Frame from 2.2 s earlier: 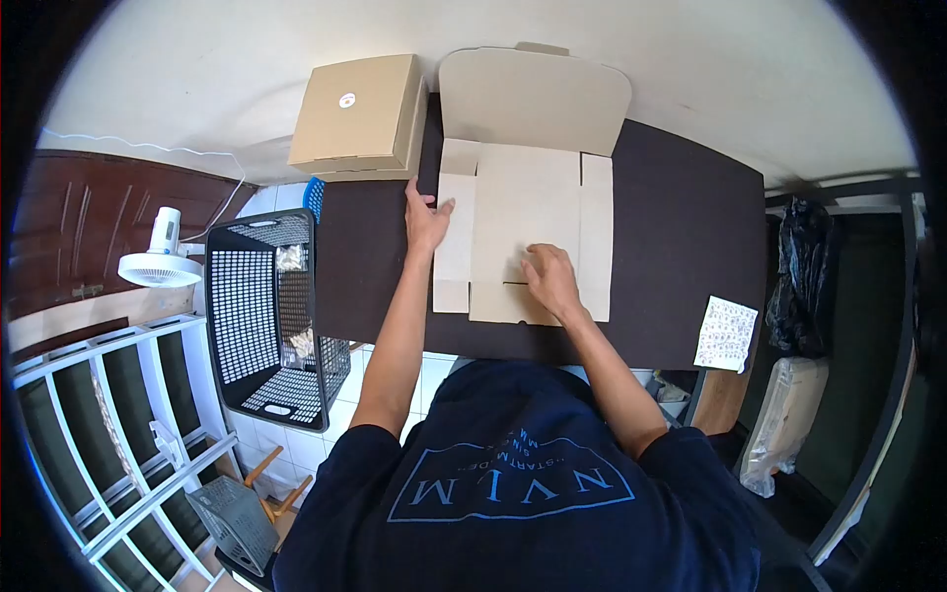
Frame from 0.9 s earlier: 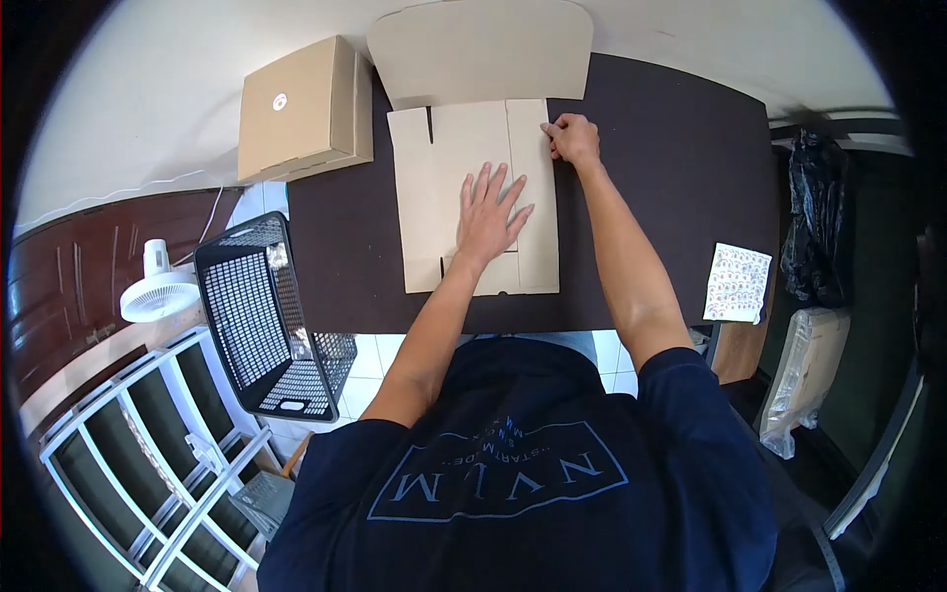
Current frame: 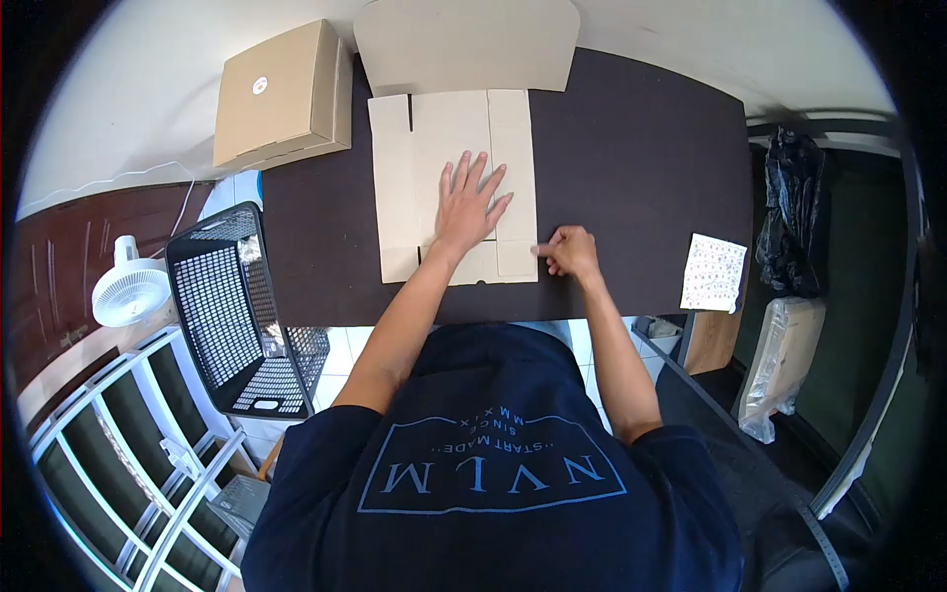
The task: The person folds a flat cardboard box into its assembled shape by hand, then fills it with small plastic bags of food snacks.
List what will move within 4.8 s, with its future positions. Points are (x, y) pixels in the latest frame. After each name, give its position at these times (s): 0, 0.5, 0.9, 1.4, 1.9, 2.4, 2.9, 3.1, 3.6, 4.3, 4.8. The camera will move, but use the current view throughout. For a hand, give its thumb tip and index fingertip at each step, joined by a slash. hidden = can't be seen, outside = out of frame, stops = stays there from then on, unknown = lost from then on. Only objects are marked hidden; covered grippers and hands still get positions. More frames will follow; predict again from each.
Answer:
brown cardboard mailer box: (457, 139) (455, 133) (468, 130) (473, 130) (472, 128) (475, 130) (473, 129) (471, 131) (474, 132) (475, 132) (481, 129)
left hand: (507, 196)/(504, 164) (505, 194)/(498, 163) (499, 187)/(492, 167) (545, 174)/(531, 139) (543, 172)/(524, 129) (525, 168)/(527, 143) (528, 170)/(536, 146) (524, 167)/(531, 148) (528, 177)/(532, 144) (545, 227)/(539, 210) (547, 215)/(530, 201)
right hand: (537, 246)/(552, 253) (531, 100)/(542, 116) (542, 112)/(552, 99) (553, 122)/(556, 90) (550, 88)/(558, 103) (527, 149)/(543, 124) (530, 145)/(561, 126) (535, 137)/(569, 127) (531, 169)/(539, 146) (564, 211)/(581, 195) (556, 237)/(584, 232)

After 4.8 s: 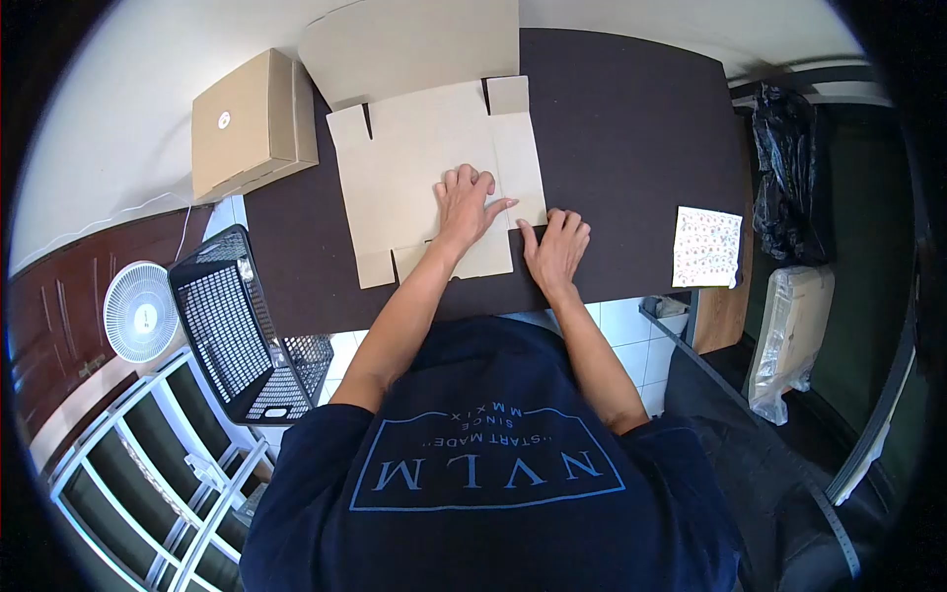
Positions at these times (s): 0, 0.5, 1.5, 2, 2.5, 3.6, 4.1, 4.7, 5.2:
brown cardboard mailer box: (432, 127) (425, 133) (459, 214) (487, 216) (496, 208) (484, 197) (483, 189) (481, 194) (486, 201)
left hand: (511, 204)/(491, 192) (499, 202)/(486, 189) (320, 213)/(309, 204) (545, 275)/(535, 239) (565, 279)/(552, 247) (542, 222)/(500, 207) (544, 221)/(501, 206) (540, 223)/(502, 208) (568, 231)/(543, 178)
right hand: (523, 225)/(552, 217) (511, 221)/(547, 201) (464, 339)/(488, 341) (617, 216)/(639, 203) (634, 199)/(642, 189) (551, 228)/(567, 237) (620, 174)/(623, 196) (563, 209)/(573, 226) (596, 115)/(598, 125)

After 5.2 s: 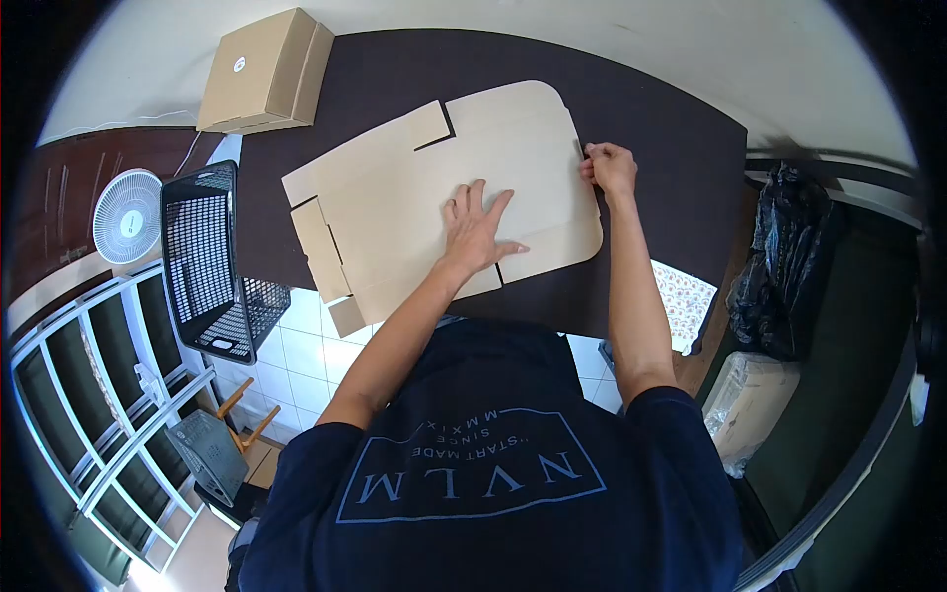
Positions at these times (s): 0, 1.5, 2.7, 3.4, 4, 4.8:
brown cardboard mailer box: (450, 201) (444, 196) (435, 200) (429, 206) stops
left hand: (521, 251)/(510, 193) (463, 112)/(445, 95) (482, 191)/(477, 162) (478, 189)/(471, 159) (471, 194)/(467, 162) (297, 192)/(281, 183)
right hand: (588, 145)/(587, 155) (575, 163)/(585, 166) (482, 123)/(499, 140) (566, 108)/(561, 128) (459, 130)/(481, 141) (570, 231)/(605, 242)

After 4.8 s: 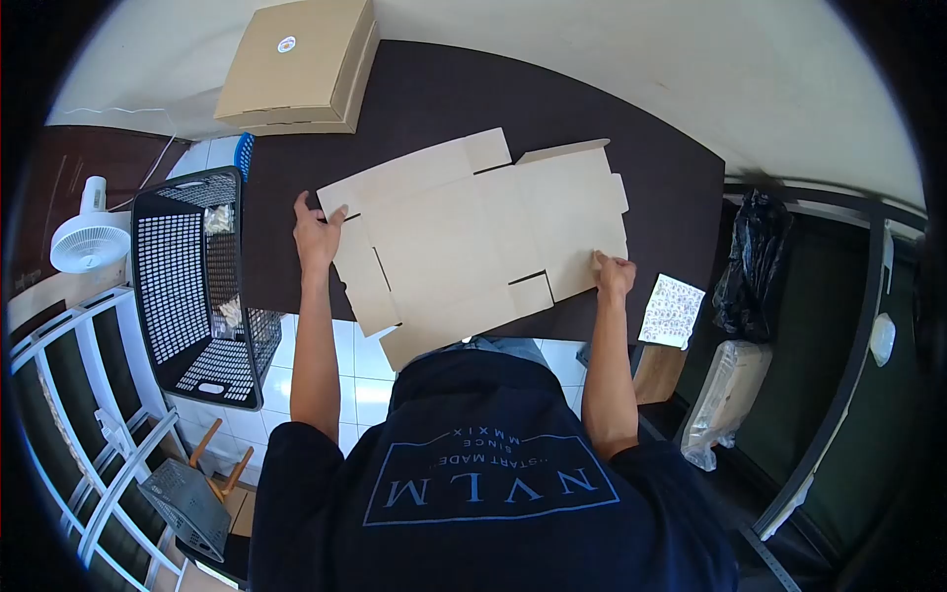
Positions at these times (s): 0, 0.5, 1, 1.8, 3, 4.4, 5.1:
brown cardboard mailer box: (479, 234) (503, 231) (516, 212) (529, 240) (533, 232) (520, 224) (531, 208)
left hand: (342, 208)/(317, 197) (341, 252)/(333, 245) (455, 323)/(437, 306) (442, 335)/(421, 322) (468, 312)/(469, 304) (470, 340)/(443, 310) (476, 297)/(449, 277)
right hand: (595, 253)/(619, 261) (648, 227)/(652, 220) (556, 261)/(554, 246) (535, 391)/(530, 381) (539, 328)/(528, 322) (525, 325)/(486, 322) (541, 301)/(541, 271)

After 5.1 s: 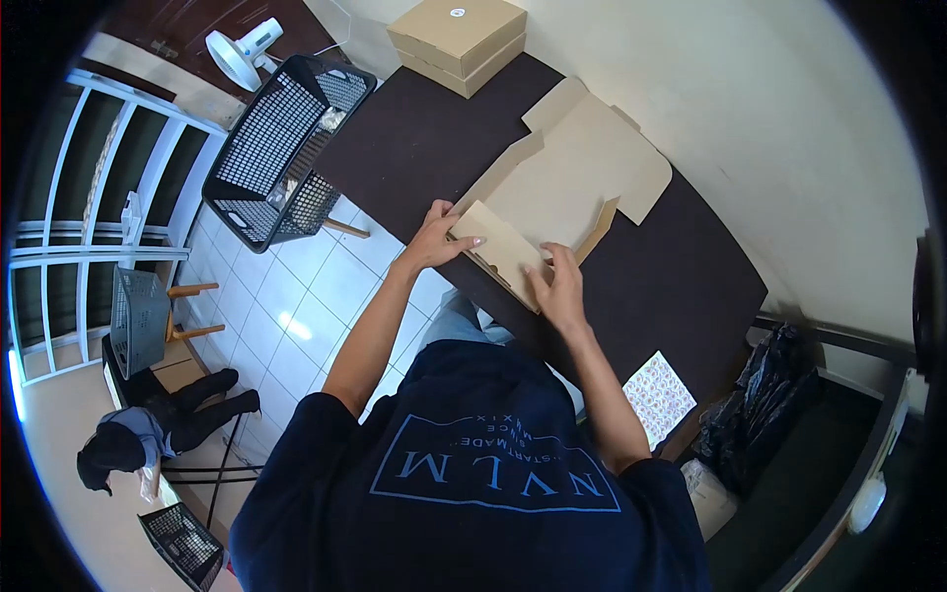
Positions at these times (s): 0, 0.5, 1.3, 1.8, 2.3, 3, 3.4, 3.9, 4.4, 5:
brown cardboard mailer box: (559, 189) (563, 185) (570, 197) (566, 193) (564, 189) (559, 154) (571, 107) (569, 115) stops
left hand: (480, 243)/(471, 223) (485, 251)/(474, 223) (474, 208)/(463, 181) (532, 160)/(522, 172) (537, 128)/(517, 118) (519, 96)/(523, 101) (545, 63)/(537, 42) (529, 96)/(532, 85) (544, 95)/(545, 83) (451, 119)/(453, 113)
right hand: (529, 267)/(544, 245) (516, 303)/(514, 290) (587, 245)/(594, 248) (605, 222)/(595, 224) (615, 205)/(649, 221) (627, 192)/(631, 190) (637, 131)/(659, 139) (600, 155)/(619, 145) (602, 159)/(618, 151) (607, 161)/(633, 161)

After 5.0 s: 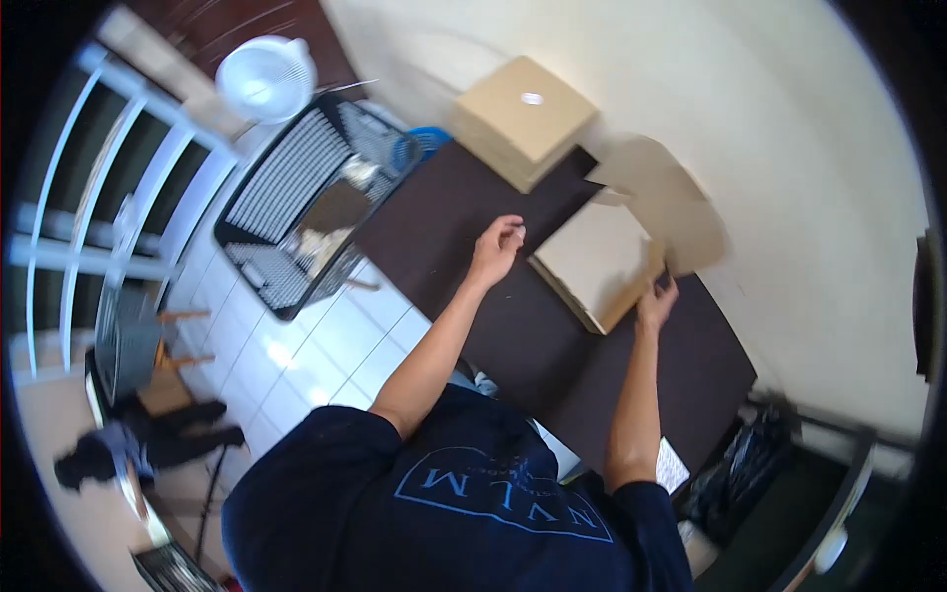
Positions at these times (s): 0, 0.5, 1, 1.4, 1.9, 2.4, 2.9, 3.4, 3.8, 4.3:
clear bag of white snacks: (329, 247) (329, 247) (329, 247) (329, 247) (334, 239) (346, 240) (212, 245) (190, 319) (248, 305) (526, 355)
left hand: (520, 232)/(520, 222) (386, 359)/(390, 360) (336, 384)/(338, 383) (291, 399)/(296, 400) (306, 393)/(312, 395) (286, 378)/(291, 378) (176, 251)/(172, 243) (175, 275)/(184, 284) (219, 253)/(232, 264) (510, 286)/(508, 297)
right hand: (647, 279)/(668, 277) (520, 383)/(518, 397) (452, 315)/(451, 322) (302, 256)/(307, 263) (328, 249)/(336, 248) (330, 258)/(336, 256) (220, 233)/(220, 232) (197, 297)/(201, 304) (312, 332)/(314, 342) (510, 356)/(534, 338)

